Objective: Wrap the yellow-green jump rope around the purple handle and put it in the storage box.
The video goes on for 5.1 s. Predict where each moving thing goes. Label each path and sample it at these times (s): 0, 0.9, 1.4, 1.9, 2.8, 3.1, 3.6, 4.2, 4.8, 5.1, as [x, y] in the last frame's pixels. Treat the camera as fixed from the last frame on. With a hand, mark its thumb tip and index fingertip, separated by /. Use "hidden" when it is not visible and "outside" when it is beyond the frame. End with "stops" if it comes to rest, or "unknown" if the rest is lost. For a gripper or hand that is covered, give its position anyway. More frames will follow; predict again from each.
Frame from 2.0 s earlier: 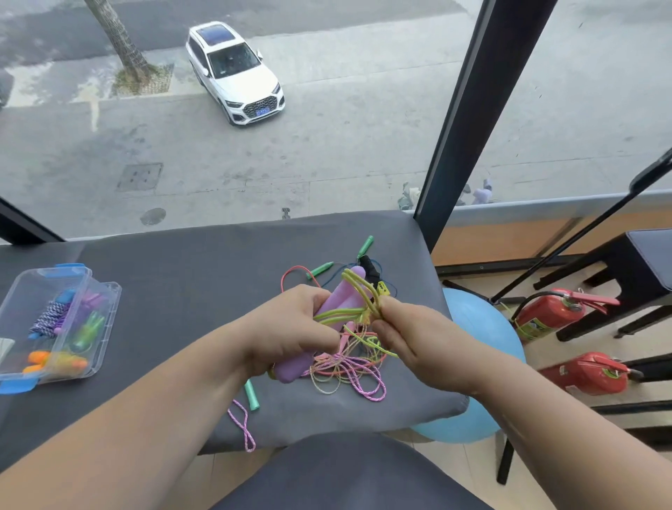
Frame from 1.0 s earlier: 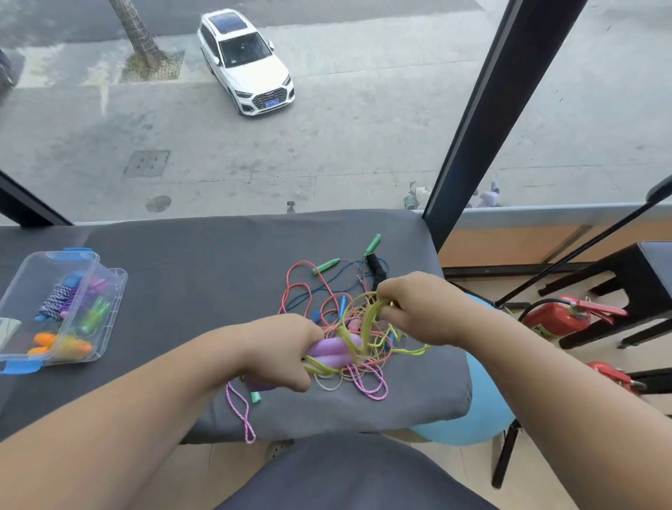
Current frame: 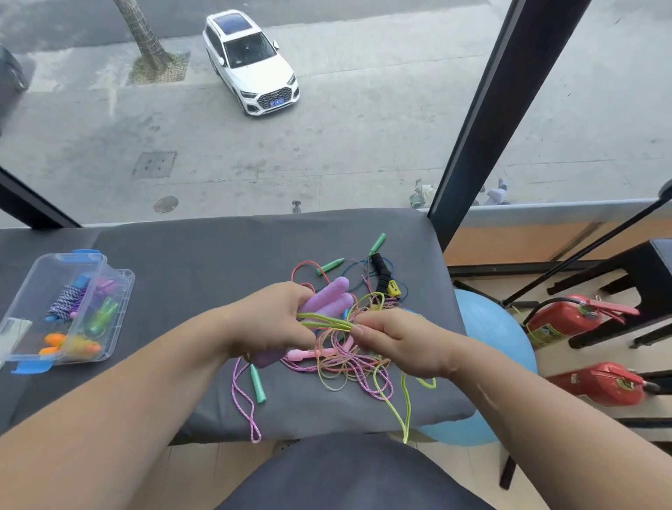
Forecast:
yellow-green jump rope with purple handles: [321, 313] [319, 310] [347, 346] [330, 358] [329, 302] [324, 302] [337, 298] [339, 368] [322, 298] [332, 289]
left hand: [294, 337]/[300, 318] [303, 335]/[298, 320] [321, 378]/[324, 356] [304, 375]/[303, 359] [320, 335]/[314, 322] [310, 326]/[301, 318] [328, 344]/[330, 320] [317, 391]/[312, 376] [316, 329]/[312, 320] [329, 324]/[326, 314]
right hand: [348, 328]/[366, 350] [362, 316]/[380, 328] [375, 342]/[373, 344] [357, 325]/[380, 329] [380, 306]/[391, 328] [378, 307]/[392, 317] [369, 302]/[374, 312] [338, 314]/[344, 317] [368, 321]/[379, 318] [407, 327]/[399, 315]

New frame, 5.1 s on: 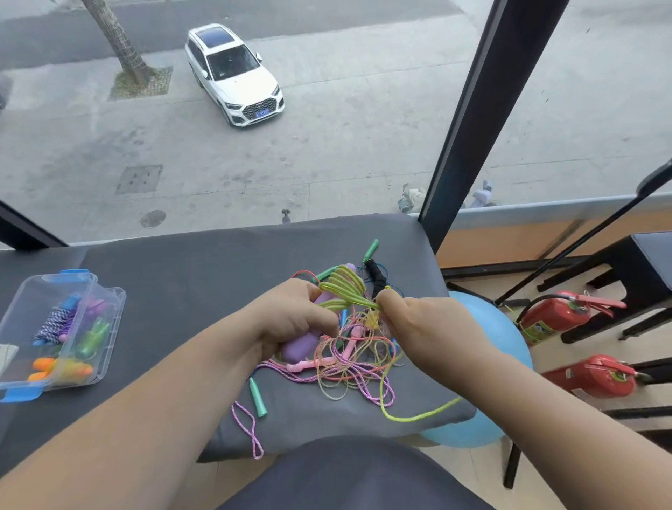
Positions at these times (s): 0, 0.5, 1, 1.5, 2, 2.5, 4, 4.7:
yellow-green jump rope with purple handles: [334, 299] [370, 370] [346, 346] [353, 317] [359, 334] [361, 298] [362, 371] [354, 285]
left hand: [334, 334]/[330, 325] [348, 394]/[343, 368] [317, 361]/[309, 347] [355, 322]/[342, 298] [350, 342]/[332, 331] [362, 330]/[335, 304] [347, 386]/[335, 360] [354, 305]/[333, 302]
right hand: [409, 333]/[402, 321] [372, 361]/[361, 350] [346, 316]/[375, 320] [366, 310]/[401, 310] [367, 329]/[378, 329] [385, 313]/[377, 301] [366, 333]/[387, 329] [394, 311]/[376, 293]

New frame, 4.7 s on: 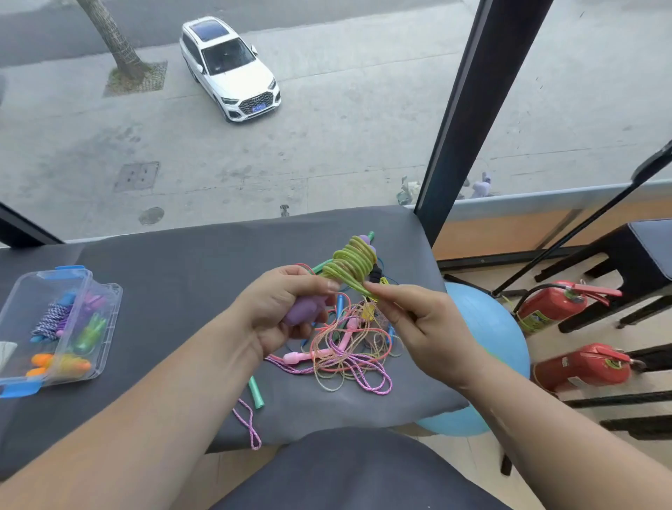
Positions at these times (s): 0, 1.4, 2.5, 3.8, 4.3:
yellow-green jump rope with purple handles: [341, 273] [342, 311] [381, 352] [352, 290] [359, 287]
left hand: [340, 293]/[319, 291] [350, 330]/[331, 320] [365, 372]/[359, 354] [347, 311]/[327, 298] [357, 308]/[342, 300]
right hand: [382, 299]/[364, 282] [347, 304]/[355, 318] [408, 344]/[395, 348] [360, 309]/[355, 292] [363, 302]/[357, 298]

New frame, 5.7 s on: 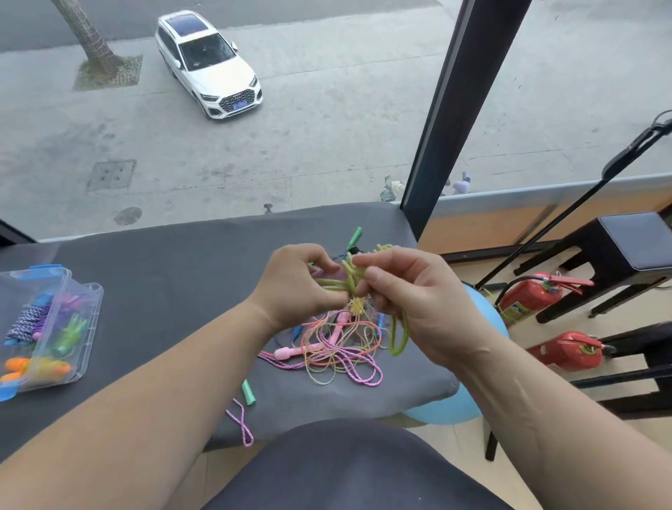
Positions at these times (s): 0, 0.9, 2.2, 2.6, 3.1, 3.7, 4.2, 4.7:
yellow-green jump rope with purple handles: [351, 278] [376, 261] [405, 258] [375, 258] [363, 272] [344, 279] [355, 281] [358, 272]
left hand: [349, 296]/[334, 280] [368, 268]/[388, 269] [381, 246]/[376, 266] [364, 236]/[368, 254] [356, 244]/[357, 267] [341, 250]/[346, 279] [353, 267]/[358, 272] [383, 263]/[364, 278]
right hand: [367, 273]/[355, 265] [392, 257]/[384, 246] [402, 249]/[411, 251] [377, 264]/[386, 294] [385, 297]/[402, 301] [391, 279]/[408, 284] [377, 263]/[375, 277] [375, 269]/[374, 267]

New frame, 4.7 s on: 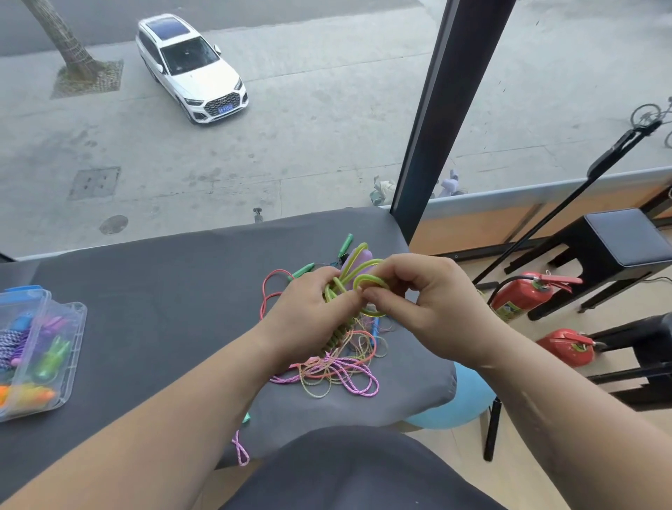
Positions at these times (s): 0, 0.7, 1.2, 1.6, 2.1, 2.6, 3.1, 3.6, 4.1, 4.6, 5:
yellow-green jump rope with purple handles: [349, 294] [344, 309] [343, 315] [343, 304] [352, 315] [353, 337] [359, 331] [365, 325] [344, 344] [192, 400] outside
left hand: [374, 285]/[356, 298] [366, 312]/[360, 315] [358, 332]/[356, 321] [362, 320]/[343, 315] [355, 287]/[355, 307] [366, 287]/[367, 298] [366, 265]/[364, 296] [373, 258]/[373, 280] [347, 288]/[351, 306] [167, 371]/[173, 361] outside
right hand: [366, 291]/[365, 289] [381, 284]/[384, 282] [385, 294]/[389, 296] [372, 280]/[378, 288] [368, 289]/[375, 296] [369, 288]/[371, 288] [366, 296]/[369, 296] [358, 307]/[371, 298] [355, 299]/[356, 289] [162, 379]/[184, 349] outside

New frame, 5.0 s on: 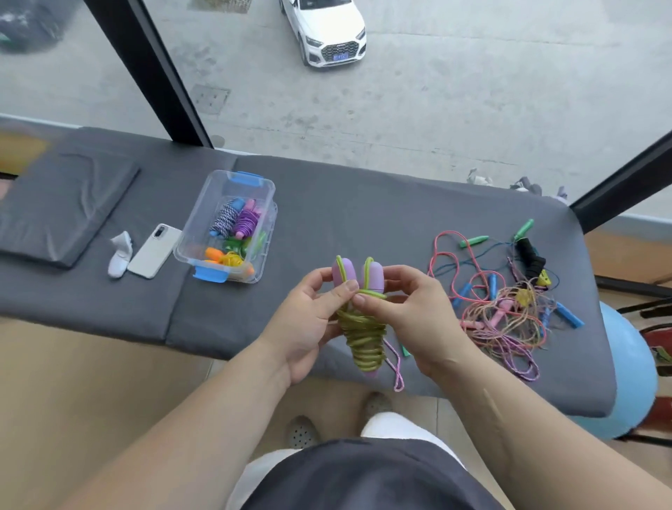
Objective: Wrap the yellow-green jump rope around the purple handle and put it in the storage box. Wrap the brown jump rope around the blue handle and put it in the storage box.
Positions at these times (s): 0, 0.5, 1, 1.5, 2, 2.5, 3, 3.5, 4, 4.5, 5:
yellow-green jump rope with purple handles: [361, 315] [270, 233] [219, 229] [217, 255] [233, 248] stops
brown jump rope with blue handles: [504, 321] [504, 321] [504, 321] [504, 321] [504, 321] [504, 321] [504, 321] [504, 321] [504, 321] [517, 314] [585, 284]
left hand: [356, 283]/[354, 274] [257, 222]/[260, 214] [182, 236]/[181, 225] [173, 256]/[185, 236] [178, 251]/[187, 236] [288, 276]/[290, 264] [410, 343]/[403, 334] [478, 324]/[469, 316] [495, 314]/[476, 303] [515, 302]/[516, 309] [641, 251]/[648, 261]
right hand: [352, 299]/[366, 277] [255, 231]/[278, 214] [217, 239]/[214, 218] [225, 250]/[213, 241] [227, 253]/[231, 235] [325, 314]/[334, 305] [455, 383]/[457, 370] [532, 367]/[532, 360] [542, 339]/[533, 324] [552, 339]/[541, 326] [632, 270]/[655, 287]

